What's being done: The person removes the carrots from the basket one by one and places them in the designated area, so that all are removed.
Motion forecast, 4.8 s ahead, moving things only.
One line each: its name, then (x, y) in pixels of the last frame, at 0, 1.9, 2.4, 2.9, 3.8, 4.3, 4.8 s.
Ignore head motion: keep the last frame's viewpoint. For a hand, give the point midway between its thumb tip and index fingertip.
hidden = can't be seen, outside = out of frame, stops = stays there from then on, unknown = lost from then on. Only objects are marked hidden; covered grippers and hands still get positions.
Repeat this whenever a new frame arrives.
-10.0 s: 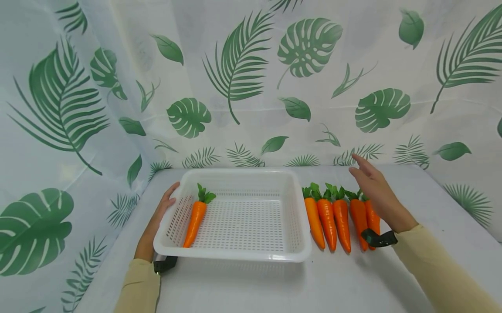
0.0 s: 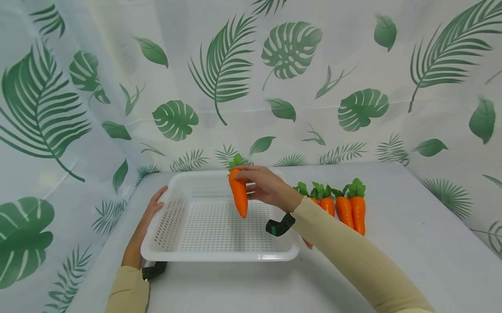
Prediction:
orange carrot with green leaves: (238, 188) (306, 188) (332, 194) (360, 201) (379, 212) (377, 218) (375, 219)
right hand: (242, 173) (307, 170) (332, 176) (359, 180) (384, 193) (384, 199) (381, 201)

